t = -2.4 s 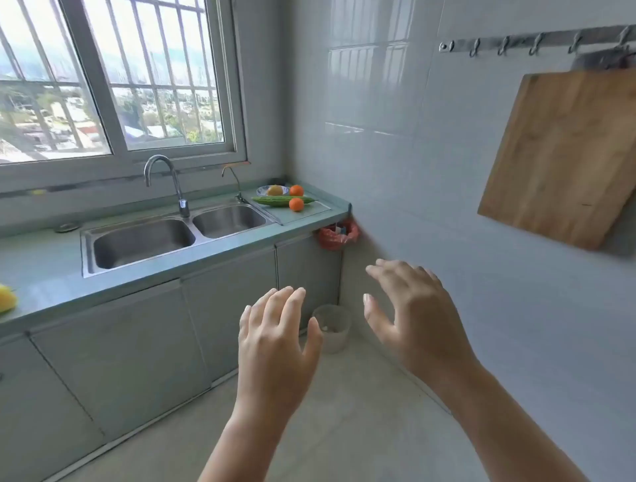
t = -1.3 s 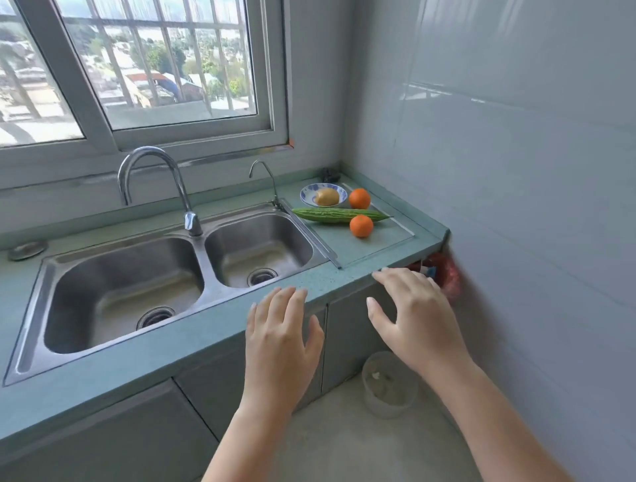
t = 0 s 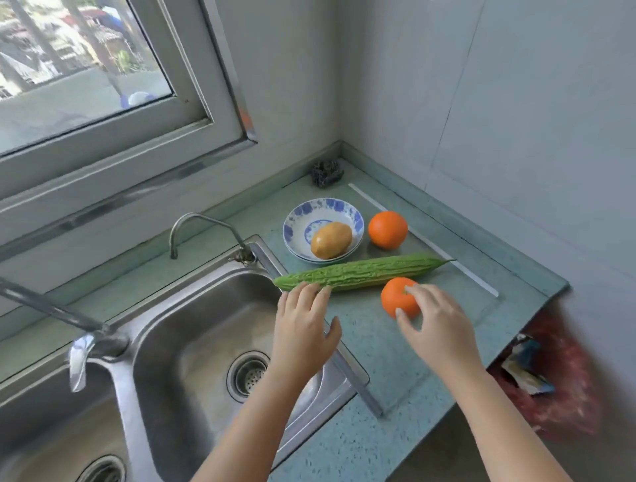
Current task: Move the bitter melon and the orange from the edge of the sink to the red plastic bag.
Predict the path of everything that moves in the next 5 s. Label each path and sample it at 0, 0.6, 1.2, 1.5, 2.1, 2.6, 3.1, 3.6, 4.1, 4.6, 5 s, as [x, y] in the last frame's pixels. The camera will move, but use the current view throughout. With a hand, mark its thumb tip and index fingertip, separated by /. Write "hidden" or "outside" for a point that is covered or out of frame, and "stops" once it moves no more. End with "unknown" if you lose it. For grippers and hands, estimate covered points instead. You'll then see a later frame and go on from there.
green bitter melon: [360, 273] [360, 274] [356, 276] [357, 285] [341, 298] [296, 327] outside outside hidden hidden hidden
small orange with green stem: [400, 297] [400, 296] [398, 298] [403, 298] [405, 301] [364, 327] outside outside hidden hidden hidden
left hand: [334, 318]/[326, 296] [333, 298]/[323, 276] [333, 307]/[326, 277] [334, 319]/[326, 288] [319, 336]/[307, 308] [286, 378]/[264, 354] outside outside unknown
right hand: [400, 313]/[407, 294] [385, 303]/[398, 277] [380, 306]/[395, 275] [382, 305]/[398, 274] [381, 311]/[401, 271] [338, 344]/[356, 292] outside/[280, 478] outside unknown

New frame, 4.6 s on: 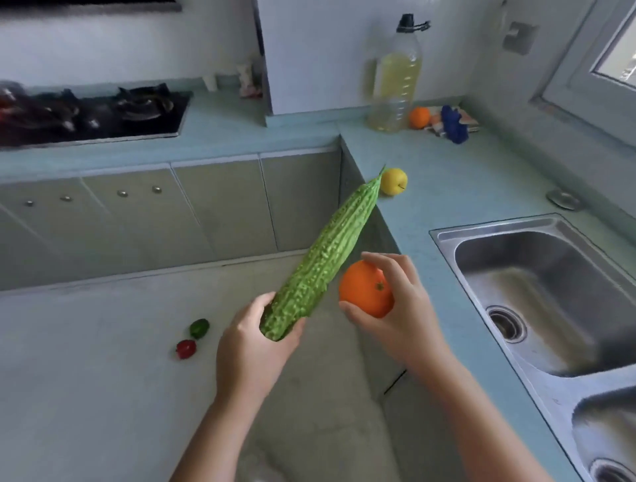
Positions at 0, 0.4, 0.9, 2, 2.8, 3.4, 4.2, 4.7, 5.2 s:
green bitter melon: [313, 271] [124, 289] outside outside outside outside outside outside outside
small orange with green stem: [367, 289] [167, 294] outside outside outside outside outside outside outside
left hand: [302, 322]/[285, 297] [115, 344]/[88, 327] outside outside outside outside outside outside outside
right hand: [339, 306]/[356, 256] [139, 320]/[143, 265] outside outside outside outside outside outside outside

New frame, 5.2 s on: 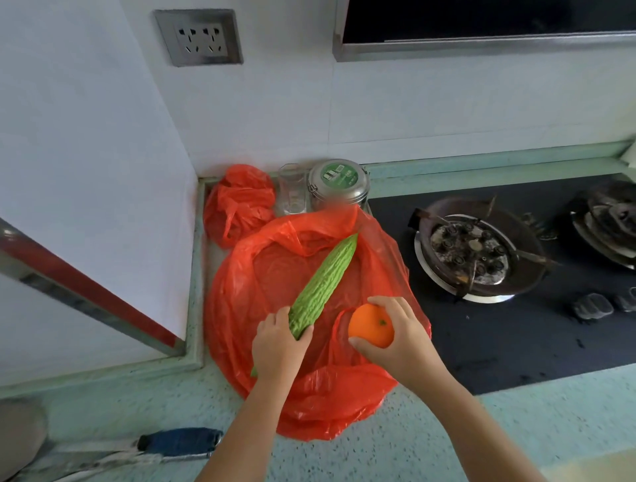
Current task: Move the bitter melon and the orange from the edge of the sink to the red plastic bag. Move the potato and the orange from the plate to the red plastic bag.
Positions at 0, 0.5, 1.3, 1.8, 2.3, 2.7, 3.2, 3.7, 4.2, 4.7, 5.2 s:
small orange with green stem: [373, 326] [344, 304] [280, 277] [277, 280] [279, 282] [279, 282] [279, 282] hidden hidden hidden hidden
left hand: [312, 333]/[290, 316] [296, 319]/[278, 304] [243, 290]/[240, 277] [241, 284]/[237, 273] [284, 302]/[282, 286] [399, 396]/[393, 359] outside outside unknown
right hand: [347, 335]/[364, 293] [319, 314]/[336, 275] [260, 283]/[278, 253] [256, 291]/[276, 254] [305, 302]/[319, 279] [431, 408]/[443, 381] outside unknown

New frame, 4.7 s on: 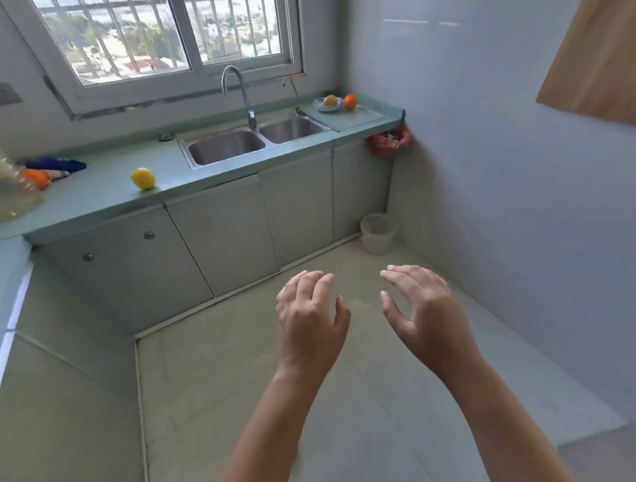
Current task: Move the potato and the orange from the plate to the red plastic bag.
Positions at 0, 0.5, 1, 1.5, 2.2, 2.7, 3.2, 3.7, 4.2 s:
left hand: [338, 296]/[329, 280] [365, 206]/[359, 199] [330, 142]/[327, 140] [345, 117]/[343, 116] [344, 96]/[342, 98] [324, 87]/[324, 87] [328, 86]/[327, 89] [335, 93]/[331, 95] [335, 101]/[331, 96]
right hand: [388, 291]/[384, 275] [399, 201]/[397, 198] [354, 134]/[355, 134] [366, 112]/[366, 114] [362, 90]/[362, 93] [337, 79]/[339, 82] [343, 82]/[345, 85] [350, 98]/[353, 93] [345, 99]/[349, 94]

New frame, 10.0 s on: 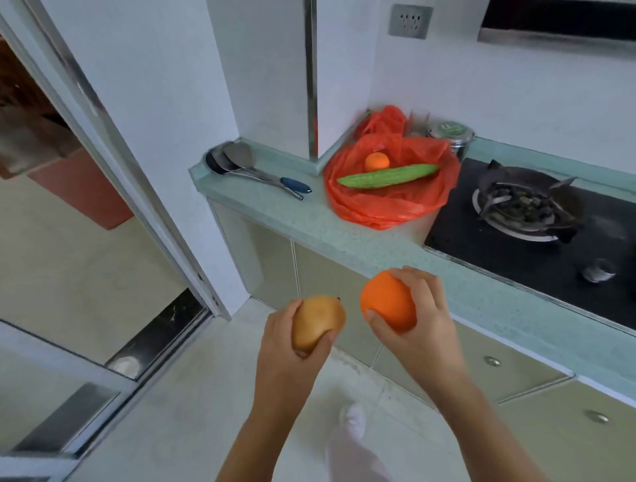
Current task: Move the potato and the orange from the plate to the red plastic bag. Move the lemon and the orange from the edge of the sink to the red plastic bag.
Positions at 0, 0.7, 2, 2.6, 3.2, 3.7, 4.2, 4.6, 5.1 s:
yellow potato: [317, 321] [359, 178] [410, 151] [408, 155] [404, 155] [404, 155] [404, 155] hidden hidden
large orange: [391, 301] [431, 182] [423, 180] [424, 182] [424, 182] [424, 182] [424, 182] [424, 182] hidden
left hand: [332, 331]/[303, 294] [369, 183]/[354, 161] [411, 157]/[410, 141] [407, 163]/[406, 146] [412, 142]/[414, 139] [450, 165]/[460, 161] [490, 223]/[510, 221] [531, 386]/[568, 390] outside
right hand: [367, 315]/[385, 271] [415, 177]/[434, 155] [411, 166]/[430, 158] [411, 167]/[430, 159] [426, 158]/[439, 156] [470, 194]/[487, 187] [523, 254]/[550, 260] [566, 474]/outside outside

